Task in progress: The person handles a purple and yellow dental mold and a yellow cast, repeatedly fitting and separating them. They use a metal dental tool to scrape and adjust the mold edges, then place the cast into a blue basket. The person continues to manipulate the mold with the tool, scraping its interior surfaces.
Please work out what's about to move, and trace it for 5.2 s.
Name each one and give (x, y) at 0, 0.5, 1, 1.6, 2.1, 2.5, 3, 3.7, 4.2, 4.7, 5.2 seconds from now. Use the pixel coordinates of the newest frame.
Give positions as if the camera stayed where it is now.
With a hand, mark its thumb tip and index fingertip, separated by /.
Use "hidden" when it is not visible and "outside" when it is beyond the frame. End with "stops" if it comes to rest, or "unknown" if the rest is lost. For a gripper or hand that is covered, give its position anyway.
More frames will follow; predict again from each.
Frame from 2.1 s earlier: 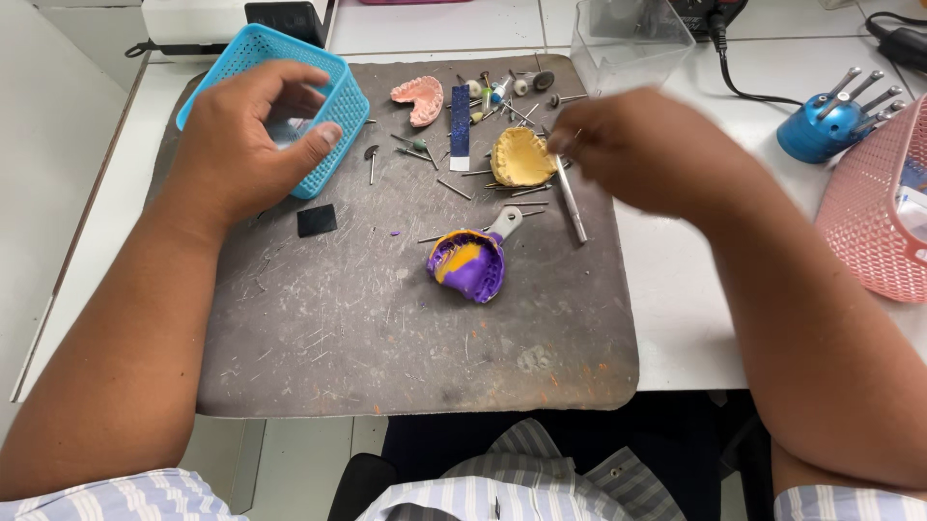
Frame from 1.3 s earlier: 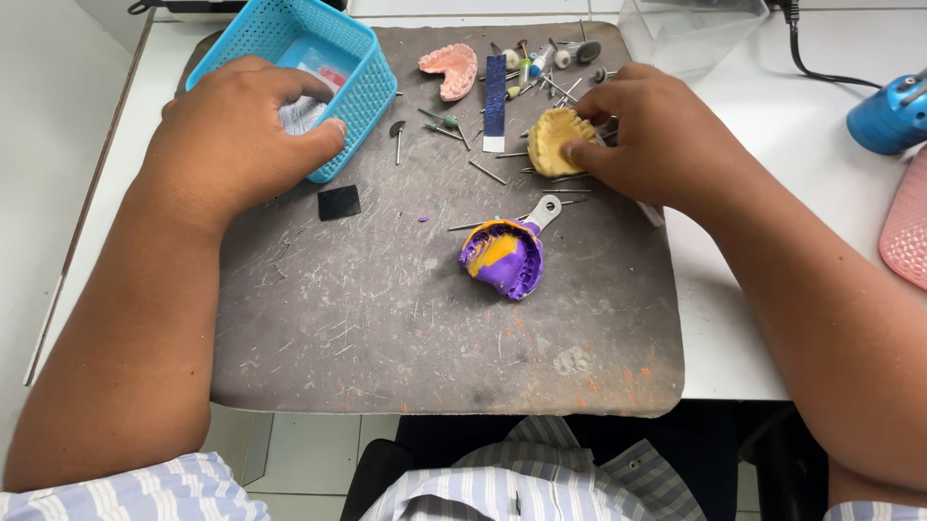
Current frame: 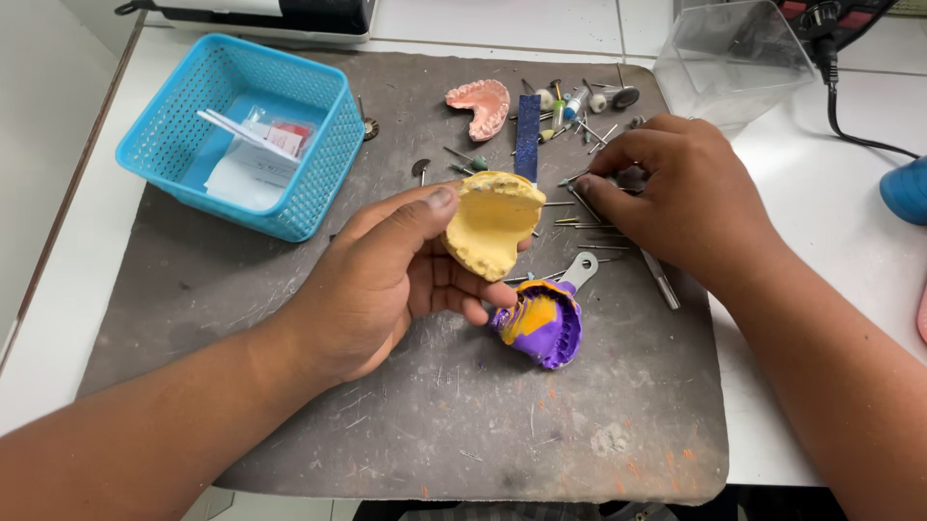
blue plastic basket: (242, 136) (242, 136) (242, 136) (242, 136) (242, 136) (242, 136) (242, 136) (242, 136) (242, 136) (242, 136) (263, 147)
yellow dental cast: (492, 221) (470, 202) (501, 250) (506, 267) (507, 274) (518, 268) (508, 279) (218, 85) (256, 130) (215, 128) (215, 128)
pink dental cast: (482, 106) (482, 106) (482, 106) (482, 106) (482, 106) (482, 106) (482, 106) (482, 106) (482, 106) (482, 106) (465, 99)
left hand: (440, 189)/(505, 213) (410, 171)/(481, 179) (461, 219)/(522, 227) (486, 238)/(537, 234) (491, 240)/(542, 238) (491, 244)/(539, 240) (533, 326)/(551, 248) (218, 42)/(217, 46) (264, 116)/(244, 109) (240, 174)/outside (131, 114)/(147, 51)
right hand: (588, 185)/(599, 171) (622, 141)/(641, 141) (565, 233)/(568, 213) (529, 248)/(534, 227) (516, 251)/(527, 234) (538, 269)/(560, 219) (531, 313)/(559, 283) (519, 321)/(525, 269) (548, 286)/(556, 243) (512, 216)/(520, 145) (462, 162)/(446, 90)

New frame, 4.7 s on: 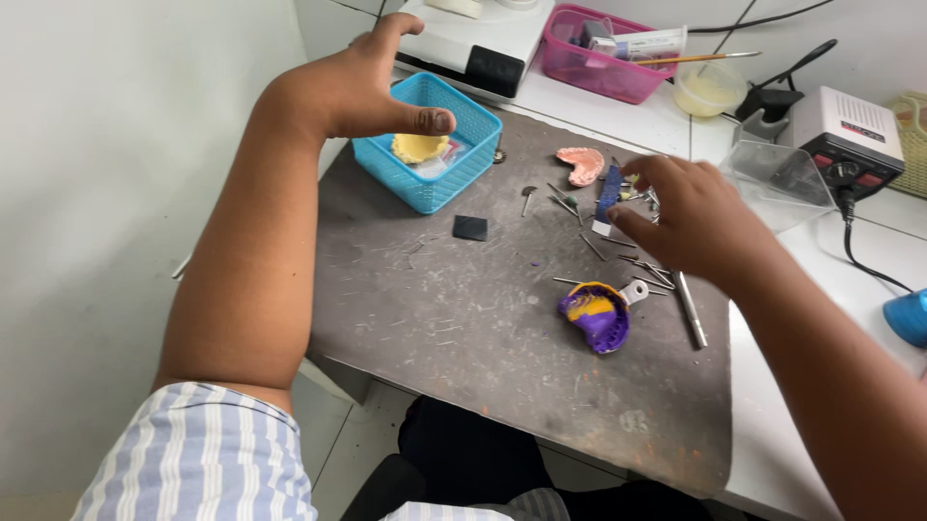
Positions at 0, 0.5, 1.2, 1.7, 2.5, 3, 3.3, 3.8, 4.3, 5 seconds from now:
blue plastic basket: (430, 146) (434, 137) (428, 157) (422, 107) (428, 87) stops
pink dental cast: (584, 164) (582, 147) (485, 106) (406, 73) stops
purple and yellow dental mold in metal tray: (597, 316) (597, 316) (597, 316) (597, 316) (594, 277) (572, 254) (576, 266) (593, 257) (599, 257) (605, 252)
left hand: (447, 138)/(407, 21) (380, 90)/(403, 58) (406, 84)/(411, 75) (367, 53)/(373, 46) (621, 236)/(628, 141) (604, 254)/(599, 245) (608, 258)/(606, 249) (604, 242)/(597, 251) (602, 230)/(607, 230) (602, 247)/(616, 219)
right hand: (611, 217)/(627, 174) (574, 182)/(572, 135) (404, 123)/(442, 84) (655, 281)/(676, 230) (621, 303)/(644, 236) (636, 276)/(652, 219) (666, 276)/(661, 241) (667, 272)/(680, 260) (661, 284)/(672, 274) (676, 261)/(698, 233)

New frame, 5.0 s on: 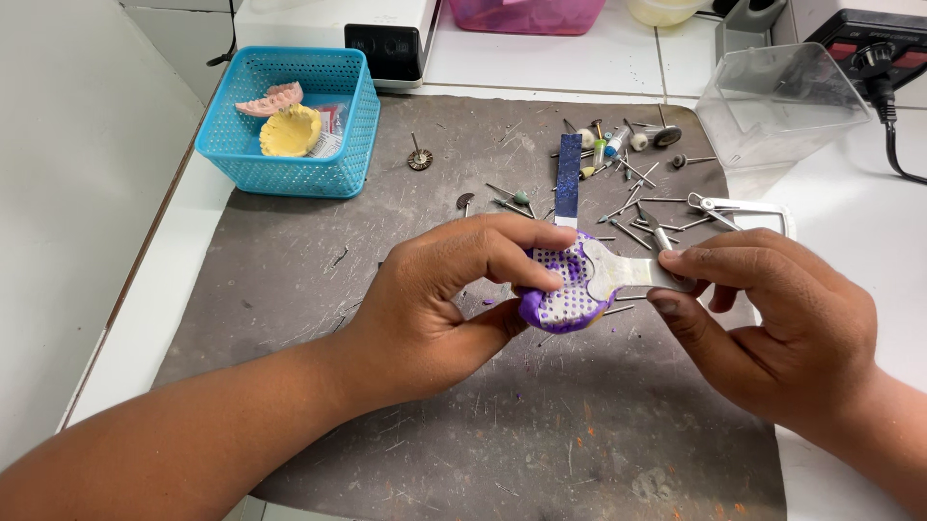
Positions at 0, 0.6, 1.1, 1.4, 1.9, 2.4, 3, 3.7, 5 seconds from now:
purple and yellow dental mold in metal tray: (566, 284) (588, 330) (590, 348) (591, 330) (590, 279) (603, 318) (573, 278) (501, 253) (501, 251)
left hand: (542, 322)/(549, 292) (543, 350)/(574, 309) (550, 378)/(561, 339) (545, 349)/(561, 314) (534, 299)/(552, 257) (540, 330)/(539, 306) (518, 321)/(506, 320) (497, 246)/(499, 221) (474, 257)/(489, 240)
right hand: (654, 301)/(678, 259) (658, 295)/(667, 276) (658, 304)/(671, 287) (677, 297)/(697, 286) (667, 381)/(674, 367) (625, 395)/(610, 384) (616, 353)/(601, 305) (606, 355)/(600, 323) (604, 362)/(600, 327)

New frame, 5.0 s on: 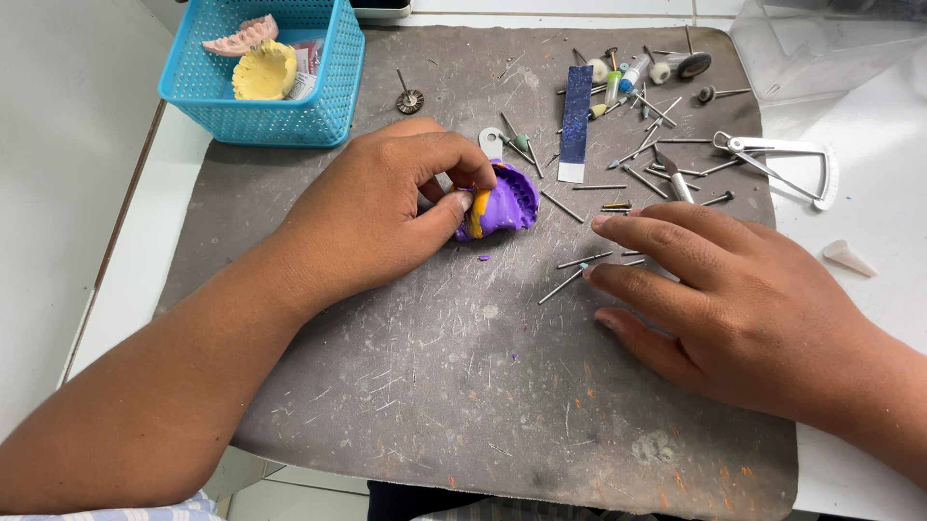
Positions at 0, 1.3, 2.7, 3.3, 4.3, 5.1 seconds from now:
purple and yellow dental mold in metal tray: (498, 201) (544, 258) (517, 259) (556, 295) (571, 288) (569, 279)
left hand: (463, 205)/(479, 186) (525, 266)/(559, 238) (493, 277)/(528, 221) (510, 322)/(589, 290) (535, 332)/(546, 269) (568, 319)/(561, 291)
right hand: (605, 319)/(602, 281) (644, 323)/(637, 300) (596, 297)/(598, 264) (590, 301)/(634, 270) (640, 308)/(649, 280) (661, 315)/(673, 294)

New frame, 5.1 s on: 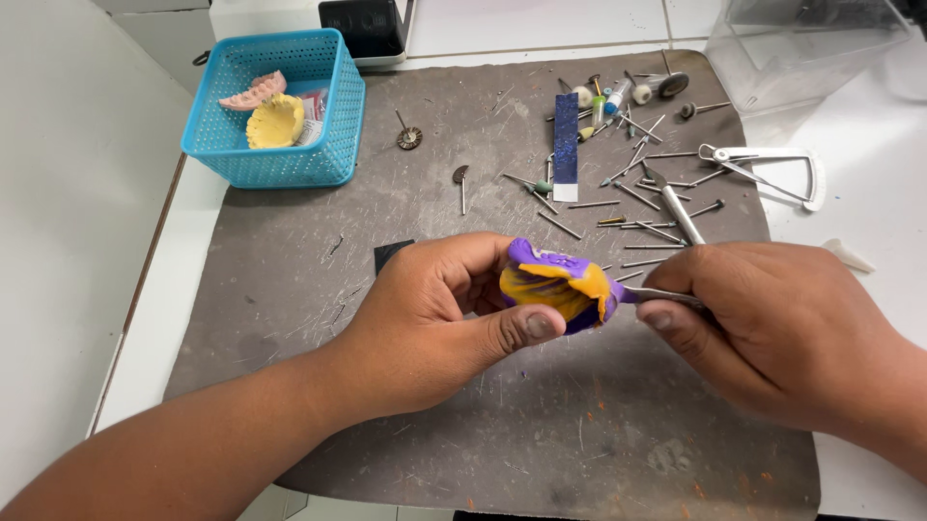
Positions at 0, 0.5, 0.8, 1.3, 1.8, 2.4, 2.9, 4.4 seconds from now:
purple and yellow dental mold in metal tray: (559, 287) (567, 285) (567, 284) (562, 278) (581, 259) (571, 237) (575, 268) (575, 296)
left hand: (555, 326)/(551, 299) (529, 313)/(540, 297) (537, 322)/(531, 295) (537, 318)/(539, 279) (519, 279)/(539, 265) (412, 283)/(585, 249) (514, 309)/(581, 285) (533, 332)/(562, 285)
right hand: (654, 316)/(665, 295) (683, 292)/(660, 321) (674, 280)/(665, 307) (656, 320)/(672, 327) (692, 301)/(692, 334) (659, 269)/(662, 309) (658, 298)/(664, 317) (656, 316)/(664, 314)

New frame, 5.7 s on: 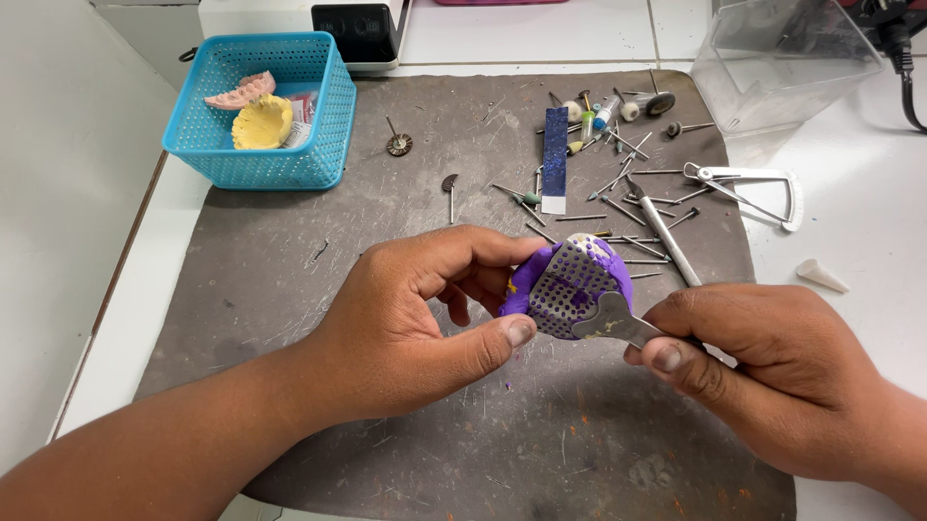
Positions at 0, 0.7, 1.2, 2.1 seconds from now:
left hand: (519, 336)/(540, 263) (521, 340)/(542, 235) (535, 373)/(551, 267) (530, 359)/(538, 268)
right hand: (653, 355)/(647, 356) (687, 312)/(662, 339) (659, 375)/(659, 347) (661, 333)/(656, 353)

